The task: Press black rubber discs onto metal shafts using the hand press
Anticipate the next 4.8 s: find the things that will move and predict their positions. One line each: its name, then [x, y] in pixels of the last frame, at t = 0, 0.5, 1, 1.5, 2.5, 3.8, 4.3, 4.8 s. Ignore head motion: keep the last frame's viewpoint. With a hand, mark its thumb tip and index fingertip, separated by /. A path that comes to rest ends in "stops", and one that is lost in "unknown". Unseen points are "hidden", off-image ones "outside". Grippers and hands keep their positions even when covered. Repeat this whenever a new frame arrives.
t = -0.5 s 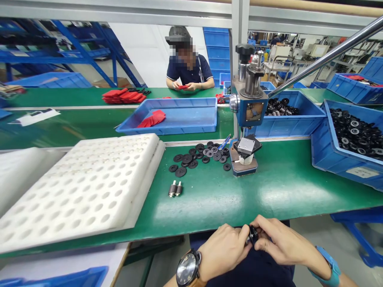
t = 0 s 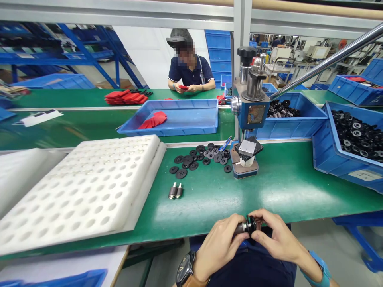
metal shaft with dark cylindrical body: [241, 228] hidden hidden hidden hidden [247, 233] [243, 232] [248, 237]
stacked black rubber disc assembly: [250, 226] [245, 227] [242, 230] [242, 229] [248, 226] [254, 231] [251, 230] [254, 234]
left hand: [242, 233]/[244, 229] [238, 231]/[248, 227] [249, 233]/[250, 234] [247, 233]/[250, 234] [240, 236]/[246, 226] [240, 237]/[246, 234] [240, 237]/[244, 234] [244, 240]/[245, 242]
right hand: [253, 233]/[249, 222] [250, 237]/[245, 225] [244, 239]/[241, 233] [245, 240]/[241, 233] [253, 234]/[249, 225] [256, 241]/[254, 231] [253, 240]/[250, 226] [254, 244]/[253, 233]

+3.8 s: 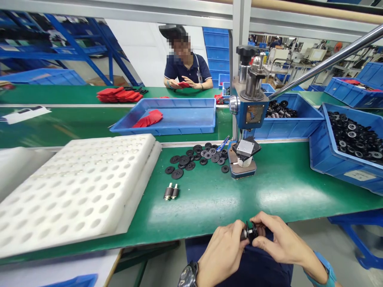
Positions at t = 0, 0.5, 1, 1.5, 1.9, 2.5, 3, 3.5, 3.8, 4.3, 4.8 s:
metal shaft with dark cylindrical body: [244, 234] [240, 233] [245, 238] [244, 238] [245, 237] hidden hidden [231, 152] [239, 141] stops
stacked black rubber disc assembly: [251, 232] [249, 231] [252, 235] [250, 236] [251, 236] [244, 228] [245, 220] [232, 149] [241, 137] stops
hand press lever with red knob: [326, 63] [326, 63] [326, 63] [326, 63] [326, 63] [326, 63] [326, 63] [326, 63] [356, 50] [328, 120] [313, 130]
left hand: [237, 239]/[244, 236] [237, 239]/[241, 235] [242, 241]/[243, 244] [243, 243]/[243, 243] [242, 241]/[243, 244] [245, 228]/[244, 230] [248, 224]/[244, 215] [241, 154]/[237, 151] [248, 140]/[246, 138] [249, 139]/[251, 138] [249, 139]/[249, 141]
right hand: [253, 242]/[251, 232] [250, 241]/[247, 227] [251, 246]/[250, 235] [252, 247]/[251, 236] [253, 248]/[251, 239] [243, 241]/[242, 226] [245, 230]/[243, 216] [276, 165]/[279, 146] outside [371, 113]/[351, 118] [339, 141]/[330, 144]

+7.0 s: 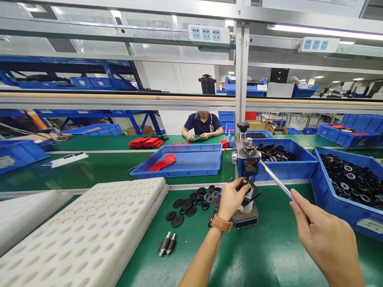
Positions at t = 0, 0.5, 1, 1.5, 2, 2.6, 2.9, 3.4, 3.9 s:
right hand: [296, 205]/[291, 193] [296, 203]/[294, 194] [292, 203]/[291, 198] [292, 206]/[293, 199] [293, 204]/[291, 199] [290, 207]/[290, 200] [287, 206]/[288, 210] [287, 206]/[290, 215] [287, 207]/[288, 216]

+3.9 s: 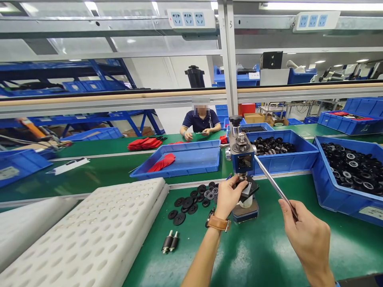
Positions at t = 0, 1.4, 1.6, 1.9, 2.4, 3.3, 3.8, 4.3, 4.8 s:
metal shaft with dark cylindrical body: [241, 182] [243, 252] [244, 253] [246, 257] [245, 265] hidden hidden hidden [169, 245]
stacked black rubber disc assembly: [242, 179] [242, 248] [244, 251] [245, 256] [245, 263] [281, 174] hidden hidden hidden
hand press lever with red knob: [275, 185] [289, 129] stops
left hand: [246, 182]/[247, 179] [241, 240]/[240, 252] unknown
right hand: [284, 202]/[286, 210] [260, 263]/[255, 240] [257, 268]/[248, 254] [256, 265]/[253, 260] [257, 275]/[251, 273] [289, 169]/[282, 175] [268, 206]/[265, 203] [228, 244]/[224, 244] [207, 205]/[210, 197]

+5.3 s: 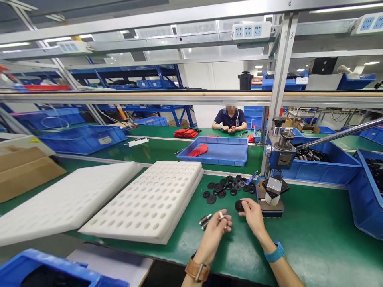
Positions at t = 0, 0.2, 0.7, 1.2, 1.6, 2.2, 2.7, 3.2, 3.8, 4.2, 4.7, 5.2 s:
metal shaft with dark cylindrical body: [220, 219] [240, 230] [243, 239] [240, 240] [237, 241] [243, 245] [262, 249] [261, 255] hidden hidden hidden hidden
large black rubber disc: [239, 206] [243, 216] [243, 226] [240, 229] [239, 236] [247, 240] [265, 243] [264, 248] [269, 254] stops
small black rubber disc: hidden [246, 202] [246, 202] [246, 202] [245, 202] [265, 227] [292, 243] [295, 243] [274, 253] [272, 255] stops
left hand: [228, 216]/[226, 211] [247, 235]/[240, 223] [248, 243]/[241, 229] [246, 244]/[238, 226] [243, 245]/[235, 224] [251, 245]/[245, 227] [272, 253]/[265, 237] [269, 255]/[263, 236] [268, 263]/[266, 242] [265, 267]/[266, 244] [263, 268]/[267, 245] [268, 263]/[272, 250]
right hand: [241, 200]/[239, 201] [247, 215]/[242, 213] [251, 232]/[243, 224] [248, 237]/[238, 232] [245, 210]/[243, 198] [263, 231]/[258, 220] [290, 241]/[285, 238] [293, 247]/[294, 240] [271, 262]/[268, 246] [269, 264]/[267, 250] stops

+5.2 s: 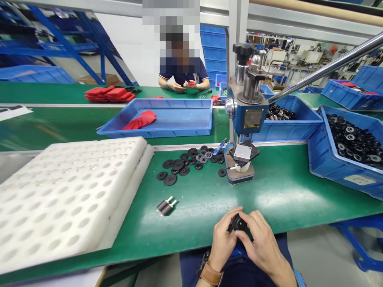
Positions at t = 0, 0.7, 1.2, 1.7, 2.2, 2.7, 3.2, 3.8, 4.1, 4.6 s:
metal shaft with dark cylindrical body: hidden hidden hidden [243, 235] [244, 241] [245, 237] [242, 237] [247, 240] [250, 242] [254, 246]
large black rubber disc: [238, 222] [238, 225] [239, 223] [247, 233] [248, 239] [250, 235] [247, 234] [243, 240] [244, 239] [260, 245]
small black rubber disc: [240, 224] [241, 227] [242, 225] [252, 234] [254, 242] [256, 237] [253, 236] [246, 244] [247, 242] [266, 248]
left hand: [239, 224]/[242, 214] [242, 228]/[245, 221] [241, 226]/[246, 220] [241, 238]/[250, 227] [240, 243]/[248, 235] [242, 239]/[251, 231] [239, 239]/[246, 232] [251, 244]/[252, 240] [246, 238]/[251, 233] [257, 251]/[258, 246]
right hand: [240, 230]/[237, 217] [238, 232]/[237, 220] [240, 229]/[239, 220] [251, 241]/[246, 228] [250, 247]/[248, 238] [252, 243]/[250, 234] [251, 245]/[247, 232] [246, 251]/[240, 232] [247, 252]/[242, 230] [272, 226]/[241, 221]

